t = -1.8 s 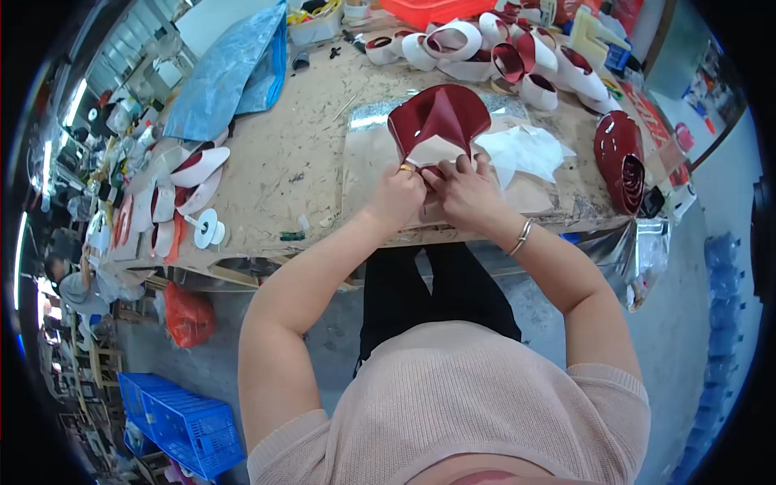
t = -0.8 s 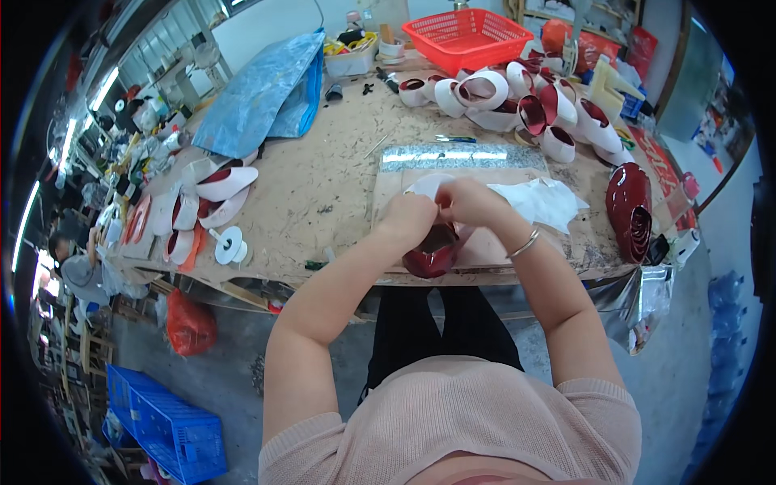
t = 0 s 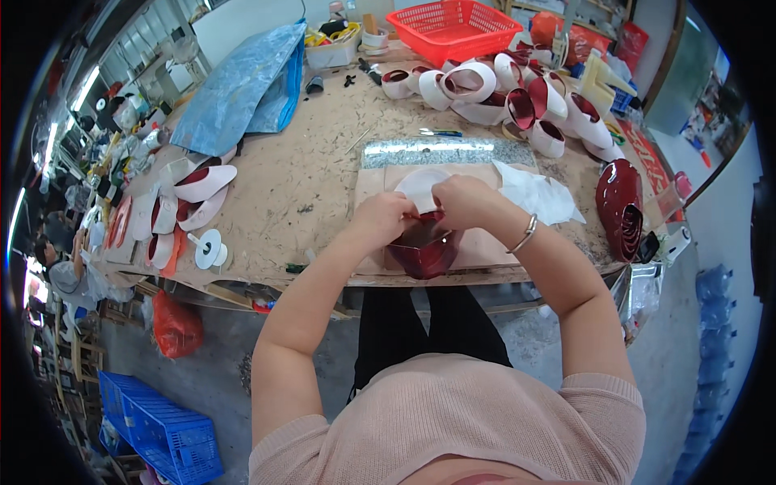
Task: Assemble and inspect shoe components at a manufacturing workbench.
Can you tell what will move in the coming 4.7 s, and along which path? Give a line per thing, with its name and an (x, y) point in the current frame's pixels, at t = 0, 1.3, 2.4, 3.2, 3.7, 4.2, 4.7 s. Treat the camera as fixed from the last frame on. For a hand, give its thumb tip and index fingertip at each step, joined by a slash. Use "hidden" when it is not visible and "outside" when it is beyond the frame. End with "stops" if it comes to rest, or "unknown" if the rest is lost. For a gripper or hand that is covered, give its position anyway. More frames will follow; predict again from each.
left hand: (411, 219)/(415, 214) (412, 205)/(407, 204) (439, 280)/(419, 248) (414, 238)/(412, 221) (396, 251)/(398, 224) (405, 235)/(395, 195) (399, 248)/(410, 227)
right hand: (442, 222)/(446, 206) (453, 214)/(455, 205) (416, 212)/(422, 197) (430, 203)/(436, 191) (428, 200)/(436, 196) (409, 213)/(410, 201) (407, 195)/(412, 186)

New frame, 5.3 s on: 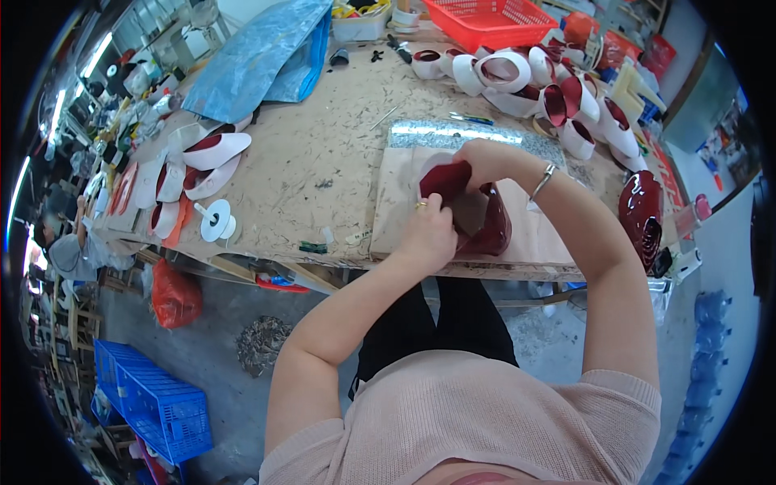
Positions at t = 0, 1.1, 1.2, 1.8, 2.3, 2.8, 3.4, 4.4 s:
glossy burgundy shoe upper: (467, 209) (474, 205) (475, 205) (475, 199) (476, 201) (471, 214) (473, 212) (465, 225)
left hand: (447, 230)/(449, 208) (445, 220)/(455, 194) (444, 221)/(455, 195) (451, 204)/(465, 184) (461, 205)/(465, 182) (457, 155)/(466, 153) (459, 206)/(469, 192) (449, 167)/(446, 159)
right hand: (473, 184)/(464, 172) (476, 184)/(476, 172) (474, 183)/(476, 172) (485, 186)/(481, 169) (481, 186)/(480, 173) (489, 200)/(477, 186) (479, 189)/(480, 180) (472, 213)/(467, 201)

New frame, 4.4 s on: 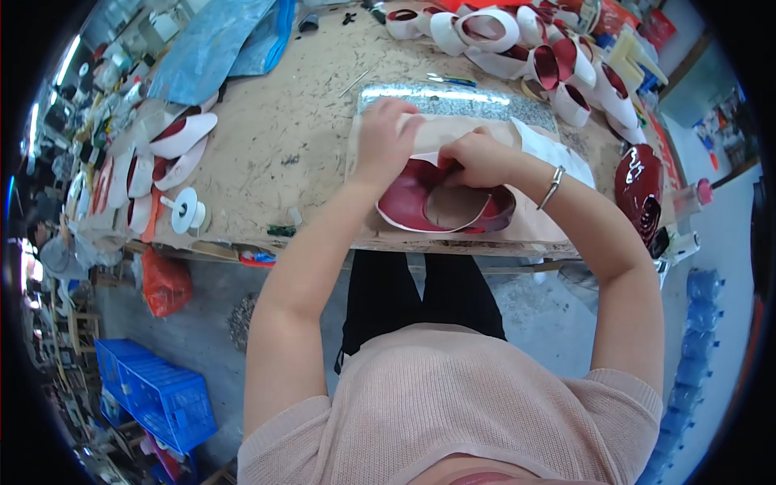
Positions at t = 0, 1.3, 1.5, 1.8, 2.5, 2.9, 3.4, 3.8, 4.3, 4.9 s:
glossy burgundy shoe upper: (444, 196) (454, 208) (455, 196) (453, 202) (454, 206) (460, 206) (463, 206) (462, 204) (454, 194) (437, 183)
left hand: (425, 135)/(421, 126) (439, 156)/(443, 155) (438, 146)/(440, 139) (432, 199)/(441, 184) (440, 208)/(450, 183) (441, 212)/(457, 182) (458, 208)/(469, 177) (468, 205)/(487, 173) (428, 192)/(415, 146) (465, 251)/(450, 204)
right hand: (452, 184)/(446, 171) (472, 185)/(451, 175) (466, 181)/(457, 163) (461, 179)/(459, 161) (481, 184)/(458, 144) (483, 187)/(495, 178) (487, 184)/(499, 171) (495, 181)/(502, 169) (484, 170)/(488, 161) (477, 196)/(486, 173)

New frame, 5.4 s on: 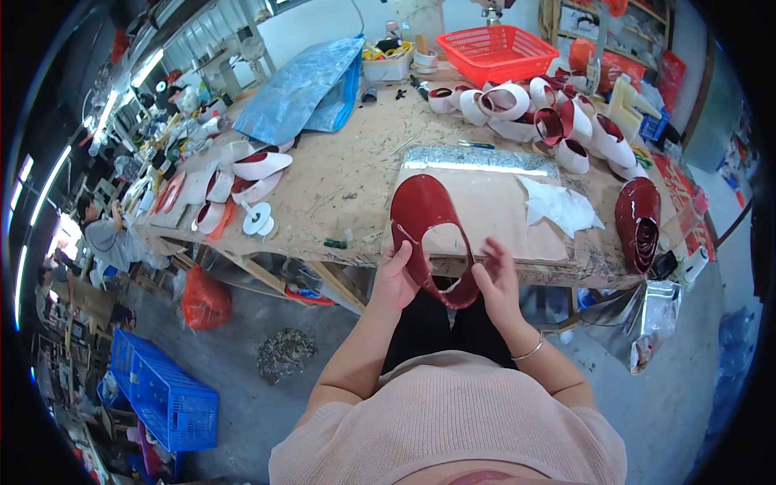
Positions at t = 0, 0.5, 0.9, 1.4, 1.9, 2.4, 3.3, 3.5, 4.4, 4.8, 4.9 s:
glossy burgundy shoe upper: (430, 236) (617, 250) (637, 226) stops
white shoe upper with red lining: (256, 188) (256, 188) (256, 188) (256, 188) (256, 188) (256, 188) (339, 126) (381, 139) stops
white shoe upper with red lining: (261, 164) (261, 164) (261, 164) (261, 164) (261, 164) (261, 164) (333, 100) (388, 115) stops
bunch of white shoe uppers: (211, 194) (211, 194) (211, 194) (211, 194) (211, 194) (211, 194) (211, 194) (211, 194) (246, 112) (343, 120) (343, 120)
left hand: (404, 242)/(412, 235) (435, 277)/(440, 267) (450, 321)/(455, 310) (444, 349)/(443, 339) (444, 347)/(445, 338) (308, 202)/(307, 189) (335, 130)/(325, 98) (308, 140)/(296, 114) (254, 111)/(236, 110) (290, 127)/(281, 112) (273, 151)/(266, 144)
right hand: (471, 271)/(481, 248) (625, 277)/(632, 265) (659, 247)/(654, 249) (531, 263)/(536, 252) (496, 275)/(507, 261) (507, 283)/(518, 269) (511, 280)/(521, 273) (519, 278)/(523, 273) (524, 283)/(533, 279) (507, 286)/(526, 273) (507, 290)/(526, 278)

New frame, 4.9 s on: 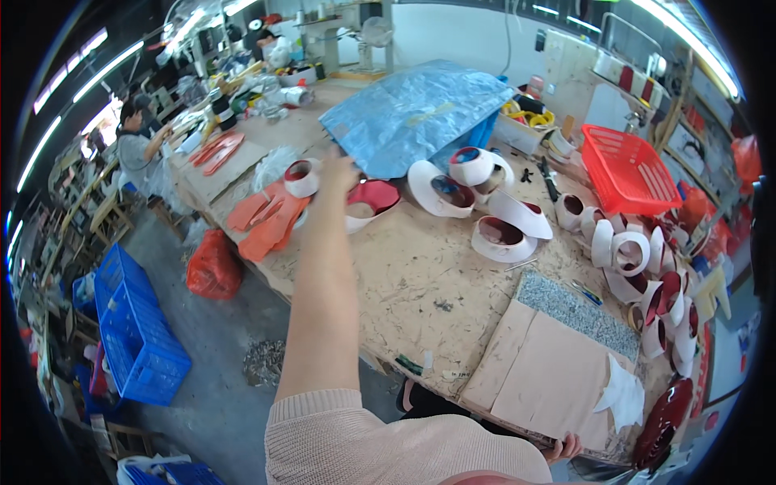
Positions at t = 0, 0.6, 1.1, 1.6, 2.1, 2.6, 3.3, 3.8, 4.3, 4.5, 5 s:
bunch of white shoe uppers: (354, 194) (353, 194) (342, 190) (347, 120) (384, 194) (392, 185) stops
left hand: (359, 172)/(353, 158) (319, 181)/(308, 173) (303, 154)/(301, 156) (331, 95)/(335, 83) (405, 213)/(418, 180) (454, 19)/outside outside (539, 223)/(553, 207) (481, 412)/(488, 408) (451, 424)/(457, 417) (448, 432)/(456, 409)
right hand: (539, 442)/(560, 439) (533, 446)/(555, 443) (532, 443)/(555, 442) (532, 440)/(553, 437) (534, 432)/(554, 426) (536, 422)/(552, 420) (556, 394)/(571, 388) (565, 399)/(578, 393) (534, 430)/(558, 428) (532, 423)/(560, 422) (532, 420)/(558, 419)

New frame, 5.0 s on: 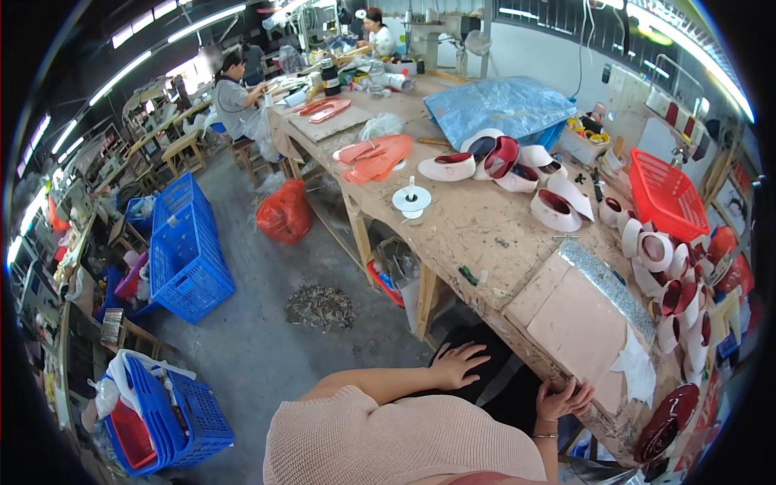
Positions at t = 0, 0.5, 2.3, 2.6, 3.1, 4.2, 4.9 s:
white shoe upper with red lining: (555, 210) (555, 210) (555, 210) (551, 207) (569, 236) (576, 295) (576, 295)
white crescent-shaped stiffener piece: hidden hidden hidden hidden hidden (646, 294) (559, 359)
left hand: (474, 379)/(487, 358) (495, 386)/(513, 361) (488, 395)/(500, 379) (556, 231)/(562, 214) (559, 218)/(559, 220) (649, 278)/(640, 280) (540, 347)/(548, 334)
right hand: (553, 379)/(577, 378) (519, 414)/(527, 400) (518, 410)/(525, 399) (575, 381)/(581, 376) (583, 376)/(586, 372) (614, 372)/(619, 372) (575, 349)/(573, 348)

